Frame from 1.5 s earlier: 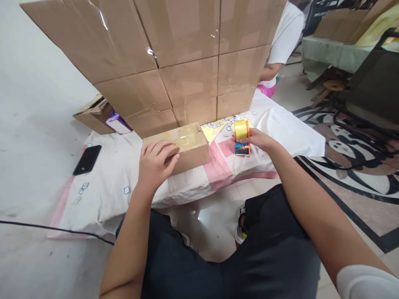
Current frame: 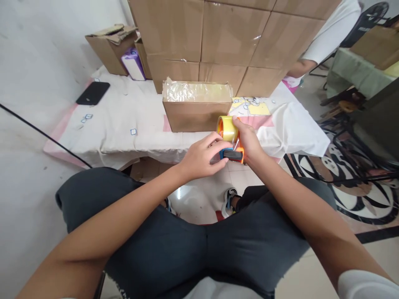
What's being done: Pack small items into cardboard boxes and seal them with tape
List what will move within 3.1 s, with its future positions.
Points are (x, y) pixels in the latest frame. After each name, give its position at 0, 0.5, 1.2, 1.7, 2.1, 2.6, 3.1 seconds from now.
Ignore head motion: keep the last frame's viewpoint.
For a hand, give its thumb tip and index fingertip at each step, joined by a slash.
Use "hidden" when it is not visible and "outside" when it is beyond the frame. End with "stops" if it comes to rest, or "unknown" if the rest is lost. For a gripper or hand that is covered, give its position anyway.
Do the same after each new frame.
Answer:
orange and blue tape dispenser: (230, 140) (230, 135) (242, 130) (254, 126) (266, 122) (277, 117) (272, 122)
strip of clear tape: hidden hidden (246, 156) (262, 162) (257, 152) (252, 147) (245, 151)
left hand: (226, 159)/(231, 148) (228, 149)/(227, 152) (256, 170)/(251, 172) (261, 175)/(260, 178) (253, 163)/(264, 157) (242, 159)/(246, 148) (260, 150)/(249, 144)
right hand: (236, 113)/(224, 125) (246, 112)/(225, 124) (261, 106)/(245, 115) unknown

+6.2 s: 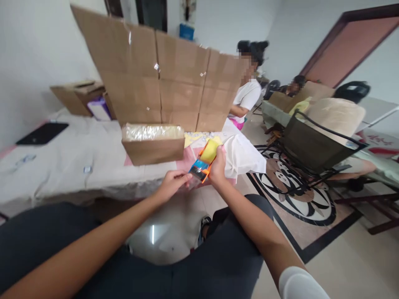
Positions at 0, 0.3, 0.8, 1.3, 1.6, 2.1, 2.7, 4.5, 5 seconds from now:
orange and blue tape dispenser: (205, 160) (207, 158) (202, 157) (199, 156) (200, 157) (200, 158) (200, 161) (209, 147) (208, 143)
strip of clear tape: (192, 183) (190, 178) (187, 179) (185, 178) (184, 179) (186, 181) (191, 184) hidden (192, 168)
left hand: (194, 175)/(188, 184) (192, 174)/(189, 182) (195, 180)/(191, 177) (194, 181)/(187, 175) (195, 182)/(187, 179) (195, 183)/(190, 189) (193, 181)/(195, 191) unknown
right hand: (220, 145)/(210, 148) (219, 141)/(206, 145) (215, 142)/(202, 144) (212, 141)/(199, 144) (212, 142)/(199, 145) (212, 144)/(203, 145) (214, 143)/(207, 148) (209, 131)/(208, 139) (195, 168)/(192, 160)

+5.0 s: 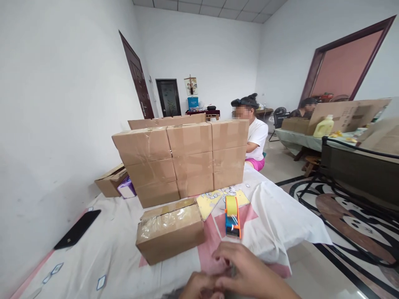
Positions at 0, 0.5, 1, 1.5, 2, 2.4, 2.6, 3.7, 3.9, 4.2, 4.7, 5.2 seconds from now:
taped cardboard box: (171, 231) (171, 231) (172, 225) (171, 228) (172, 222) stops
strip of clear tape: (218, 277) (210, 258) (183, 220) (172, 213) (171, 211) (173, 208) (173, 211) stops
left hand: (225, 295)/(227, 298) (217, 268)/(214, 256) (173, 236)/(169, 211) (170, 236)/(169, 210) (169, 235)/(179, 221) (168, 236)/(174, 214) (166, 235)/(177, 217) (164, 241)/(182, 227) (164, 240)/(182, 226) (166, 242)/(183, 225) stops
right hand: (222, 279)/(216, 263) (221, 254)/(218, 264) (189, 223)/(193, 220) (174, 215)/(172, 207) (180, 214)/(177, 206) (179, 209)/(181, 200) (181, 216)/(181, 207) (243, 183)/(244, 179) (244, 190)/(243, 186) (226, 198)/(224, 192) (226, 194)/(227, 194) (226, 185)/(232, 186)

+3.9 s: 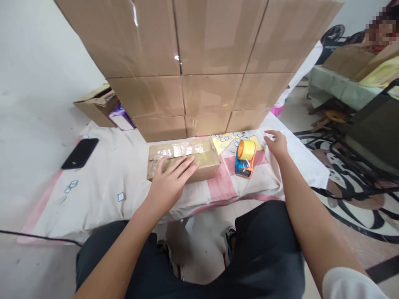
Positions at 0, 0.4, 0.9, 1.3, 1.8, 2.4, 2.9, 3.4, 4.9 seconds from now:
taped cardboard box: (183, 160) (185, 160) (185, 160) (185, 160) (187, 160) (184, 161) (184, 161) (184, 161) (172, 159)
small white label sticker: hidden hidden (246, 135) (254, 130) (256, 131) (207, 180) (205, 184) (197, 182) (217, 163)
left hand: (180, 176)/(199, 166) (181, 177)/(200, 165) (183, 178)/(200, 167) (184, 177)/(201, 165) (190, 177)/(199, 165) (205, 190)/(205, 187) (193, 182)/(195, 185) (193, 178)/(191, 173) (154, 156)/(148, 146)
right hand: (265, 136)/(263, 133) (240, 142)/(238, 137) (241, 138)/(242, 138) (249, 128)/(255, 130) (254, 129)/(258, 130) (213, 181)/(209, 172) (211, 184)/(206, 176) (255, 138)/(259, 134) (221, 164)/(219, 165)

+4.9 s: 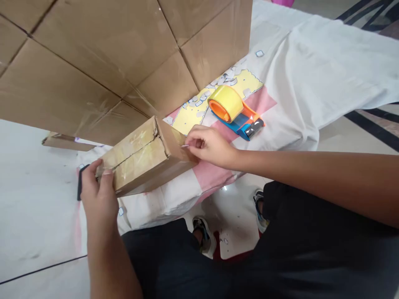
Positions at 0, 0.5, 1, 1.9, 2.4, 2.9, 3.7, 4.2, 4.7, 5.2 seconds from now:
taped cardboard box: (147, 158) (146, 158) (148, 157) (150, 155) (153, 158) (180, 79) (322, 38) outside stops
small white label sticker: (185, 146) (183, 144) (179, 145) (182, 145) (183, 152) (306, 94) (376, 55) (339, 4) stops
right hand: (191, 145)/(189, 147) (188, 146)/(182, 146) (191, 149)/(177, 151) (195, 151)/(177, 143) (197, 168)/(176, 156) unknown

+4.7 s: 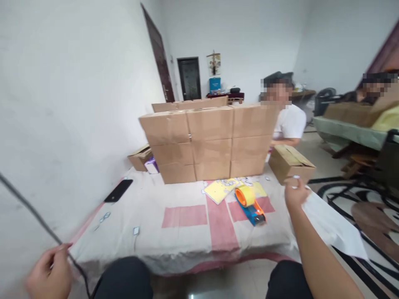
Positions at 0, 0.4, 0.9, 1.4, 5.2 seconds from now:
open cardboard box: (141, 159) (141, 159) (139, 155) (111, 175) (181, 215)
purple and white soft pack: (152, 166) (152, 166) (152, 161) (145, 177) (200, 194)
left hand: (73, 248)/(74, 243) (136, 177)/(128, 173) (142, 160)/(143, 158) (109, 192)/(111, 191) (161, 225)/(170, 207)
right hand: (289, 183)/(296, 178) (177, 179)/(177, 180) (147, 167)/(149, 161) (144, 183)/(142, 177) (200, 184)/(198, 184)

